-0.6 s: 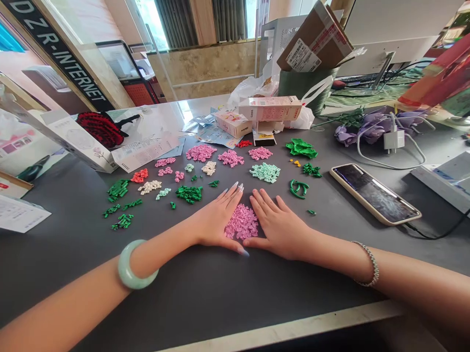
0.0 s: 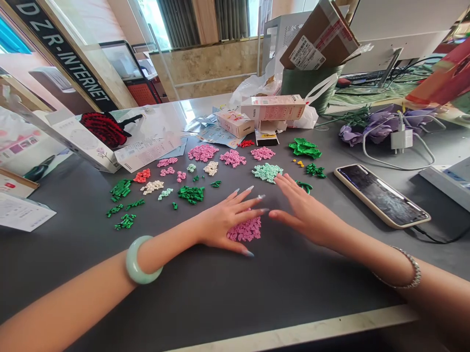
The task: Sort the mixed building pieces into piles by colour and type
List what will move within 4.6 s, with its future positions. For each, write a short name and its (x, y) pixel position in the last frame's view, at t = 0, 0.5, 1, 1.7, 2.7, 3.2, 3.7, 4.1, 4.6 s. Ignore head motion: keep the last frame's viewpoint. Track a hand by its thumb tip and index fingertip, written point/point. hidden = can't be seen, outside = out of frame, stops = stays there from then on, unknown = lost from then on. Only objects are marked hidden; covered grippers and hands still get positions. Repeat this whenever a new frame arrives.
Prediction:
pile of pink building pieces: (245, 228) (246, 229) (249, 229) (252, 228) (252, 222) (250, 208) (248, 200) (244, 191) (245, 186)
left hand: (250, 259)/(265, 212) (252, 251)/(270, 216) (255, 241)/(269, 219) (263, 240)/(273, 216) (264, 228)/(270, 220) (259, 211)/(262, 202) (254, 197)/(254, 189) (255, 190)/(255, 183) (257, 186)/(254, 179)
right hand: (266, 214)/(270, 181) (267, 210)/(270, 183) (267, 213)/(268, 186) (267, 213)/(266, 189) (265, 215)/(264, 193) (265, 217)/(263, 197) stops

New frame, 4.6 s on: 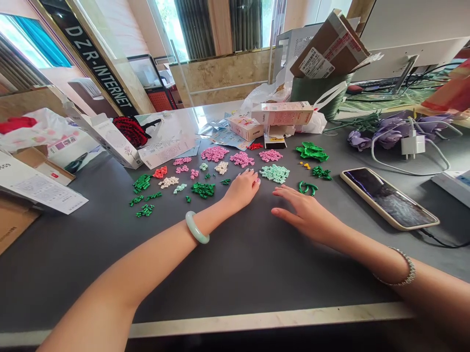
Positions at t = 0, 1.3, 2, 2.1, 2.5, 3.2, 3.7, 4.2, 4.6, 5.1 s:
left hand: (263, 184)/(261, 178) (262, 178)/(259, 173) (256, 165)/(257, 170) (250, 160)/(258, 168) (243, 164)/(257, 167) (245, 165)/(256, 172) (237, 158)/(252, 163) (232, 155)/(244, 160) (226, 151)/(238, 157) (225, 154)/(234, 156)
right hand: (270, 210)/(271, 194) (269, 212)/(268, 197) (268, 214)/(269, 199) (268, 213)/(268, 199) (269, 211)/(269, 199) (269, 213)/(269, 197) (264, 202)/(260, 194) (234, 179)/(230, 187) (240, 174)/(235, 177) (235, 180)/(231, 181)

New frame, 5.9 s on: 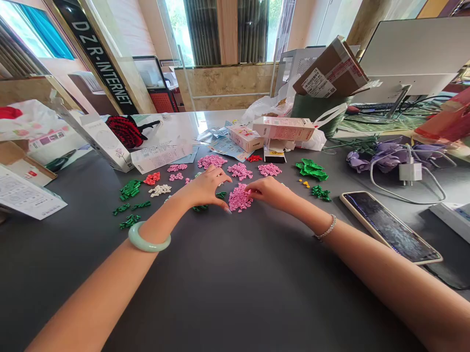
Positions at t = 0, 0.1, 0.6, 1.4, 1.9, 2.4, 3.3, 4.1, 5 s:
left hand: (232, 209)/(234, 185) (231, 210)/(233, 186) (234, 208)/(232, 194) (233, 193)/(235, 189) (231, 191)/(233, 185) (229, 190)/(232, 187) (228, 189)/(230, 188) (230, 189)/(233, 188) (216, 171)/(223, 175)
right hand: (250, 194)/(245, 197) (254, 189)/(248, 191) (262, 191)/(258, 194) (264, 182)/(259, 180) (257, 190)/(254, 187) (264, 187)/(262, 188) (277, 166)/(273, 169) (292, 215)/(296, 199) (244, 205)/(247, 184)

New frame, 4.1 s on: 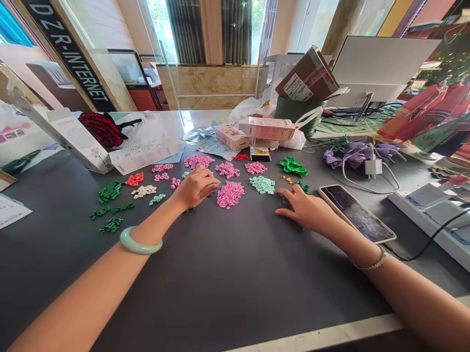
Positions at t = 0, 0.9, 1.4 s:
left hand: (218, 187)/(220, 187) (203, 169)/(211, 174) (198, 167)/(207, 171)
right hand: (277, 209)/(280, 195) (231, 202)/(234, 182) (212, 208)/(218, 182)

